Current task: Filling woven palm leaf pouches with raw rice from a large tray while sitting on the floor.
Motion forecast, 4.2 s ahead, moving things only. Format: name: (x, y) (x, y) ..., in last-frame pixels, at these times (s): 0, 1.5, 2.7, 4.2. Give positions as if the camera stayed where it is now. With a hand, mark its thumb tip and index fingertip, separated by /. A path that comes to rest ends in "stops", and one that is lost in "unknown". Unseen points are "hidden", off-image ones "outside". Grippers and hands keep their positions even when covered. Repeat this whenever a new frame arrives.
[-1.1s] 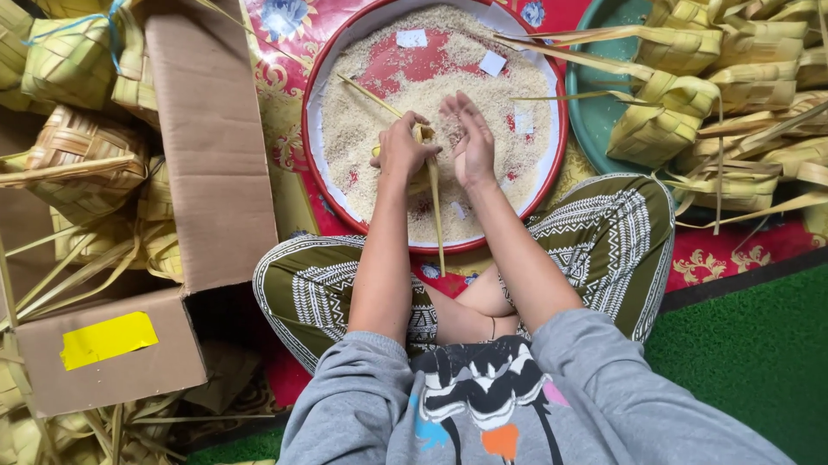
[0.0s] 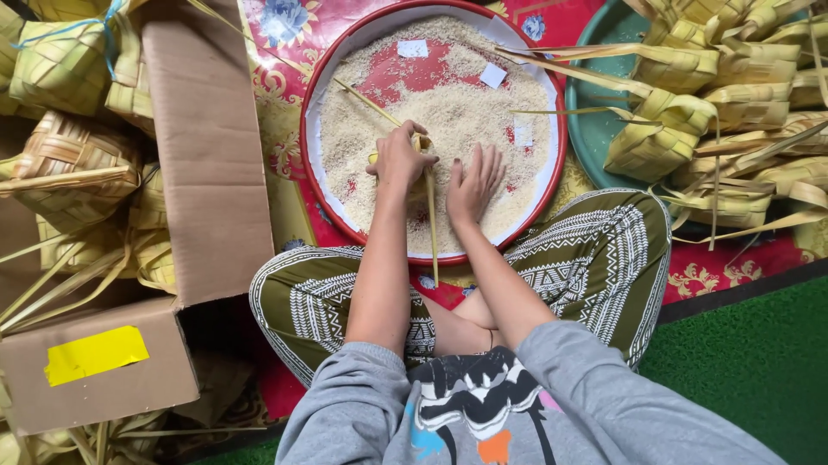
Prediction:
left hand: (434, 161)/(426, 137) (437, 158)/(429, 133) (443, 147)/(427, 113) (440, 120)/(430, 103)
right hand: (457, 154)/(472, 138) (454, 109)/(445, 102) (454, 155)/(448, 138) (451, 183)/(451, 120)

